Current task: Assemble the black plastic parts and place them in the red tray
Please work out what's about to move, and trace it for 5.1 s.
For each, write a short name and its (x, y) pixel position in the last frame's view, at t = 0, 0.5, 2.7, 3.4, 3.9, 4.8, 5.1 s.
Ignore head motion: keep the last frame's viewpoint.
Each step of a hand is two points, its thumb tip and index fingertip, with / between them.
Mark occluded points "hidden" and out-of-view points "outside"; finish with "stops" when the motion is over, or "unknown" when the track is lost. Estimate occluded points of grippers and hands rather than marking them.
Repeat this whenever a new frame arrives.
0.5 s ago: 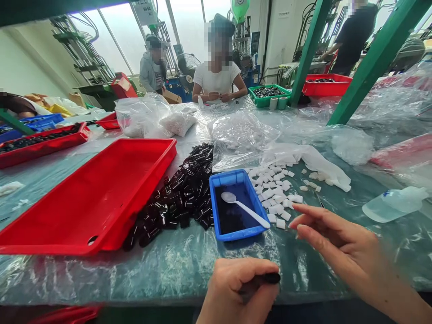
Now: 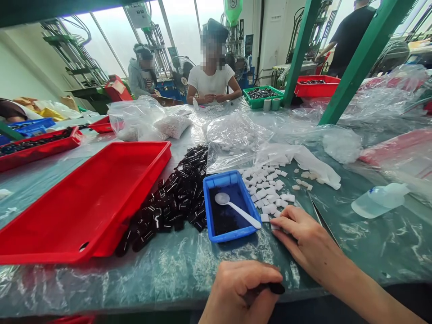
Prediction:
black plastic shell: (275, 289) (275, 274) (272, 266) (272, 274) stops
small white square pad: (275, 227) (290, 268) hidden (274, 270) stops
translucent squeeze bottle: (379, 201) (379, 201) (364, 211) (298, 250) (296, 250) (298, 250) (293, 250)
left hand: (272, 284)/(287, 290) (276, 277)/(288, 280) (266, 273)/(274, 274) (268, 276)/(272, 273) (270, 277)/(274, 276) (270, 277)/(274, 273) (270, 279)/(273, 279)
right hand: (278, 224)/(270, 227) (296, 270)/(292, 273) (340, 220)/(345, 200) (317, 241)/(287, 237) (321, 257)/(284, 244) (333, 267)/(285, 244) (325, 261)/(282, 244)

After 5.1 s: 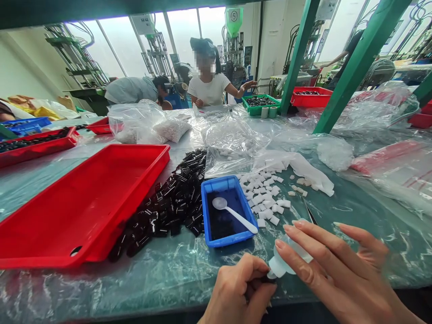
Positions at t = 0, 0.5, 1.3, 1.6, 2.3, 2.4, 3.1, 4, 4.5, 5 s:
black plastic shell: (270, 280) (270, 281) (271, 281) (271, 281) (272, 281) (273, 281) (272, 282) (271, 277) (267, 270) (264, 263)
small white square pad: (271, 275) (271, 277) (273, 276) (272, 277) (274, 277) (275, 277) (273, 278) (272, 274) (269, 268) (265, 262)
translucent squeeze bottle: (289, 255) (288, 253) (294, 251) (288, 252) (295, 251) (296, 252) (289, 253) (295, 251) (358, 214) (364, 213)
left hand: (266, 285)/(270, 285) (267, 285)/(270, 286) (267, 287)/(269, 280) (269, 285)/(270, 286) (268, 287)/(269, 281) (268, 288)/(270, 282) (269, 285)/(272, 287) (270, 284)/(269, 280) (281, 280)/(267, 269) (272, 273)/(271, 266)
right hand: (319, 266)/(278, 249) (317, 267)/(276, 254) (325, 271)/(281, 252) (315, 271)/(275, 253) (321, 276)/(283, 255) (321, 275)/(284, 256) (320, 269)/(279, 256) (317, 253)/(283, 245) (348, 216)/(355, 205) (371, 222)/(391, 204)

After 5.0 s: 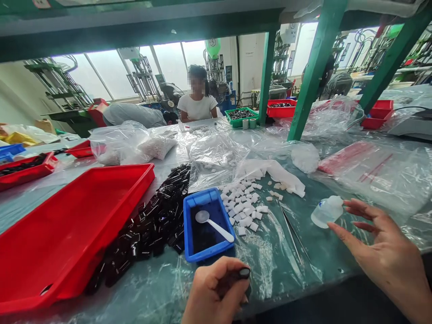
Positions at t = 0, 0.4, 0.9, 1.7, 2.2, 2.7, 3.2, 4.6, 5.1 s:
left hand: (250, 282)/(250, 275) (246, 280)/(253, 278) (245, 283)/(253, 278) (246, 285)/(253, 281) (247, 287)/(255, 287) (248, 285)/(254, 288) (249, 282)/(254, 289) (250, 281)/(257, 284) (250, 282)/(257, 285)
right hand: (332, 220)/(345, 202) (288, 211)/(281, 208) (263, 188)/(265, 183) (261, 249)/(256, 247) (251, 279)/(242, 287) (252, 279)/(239, 282) (257, 281)/(240, 279) (262, 284)/(244, 283) (262, 285)/(244, 281)

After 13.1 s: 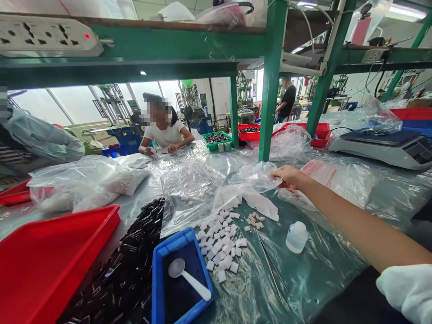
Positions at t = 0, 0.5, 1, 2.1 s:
black plastic shell: hidden hidden (216, 217) (231, 165)
small white square pad: hidden hidden (216, 213) (232, 161)
right hand: (266, 165)/(266, 167) (264, 164)/(262, 166) (270, 184)/(269, 185) (268, 165)/(268, 160)

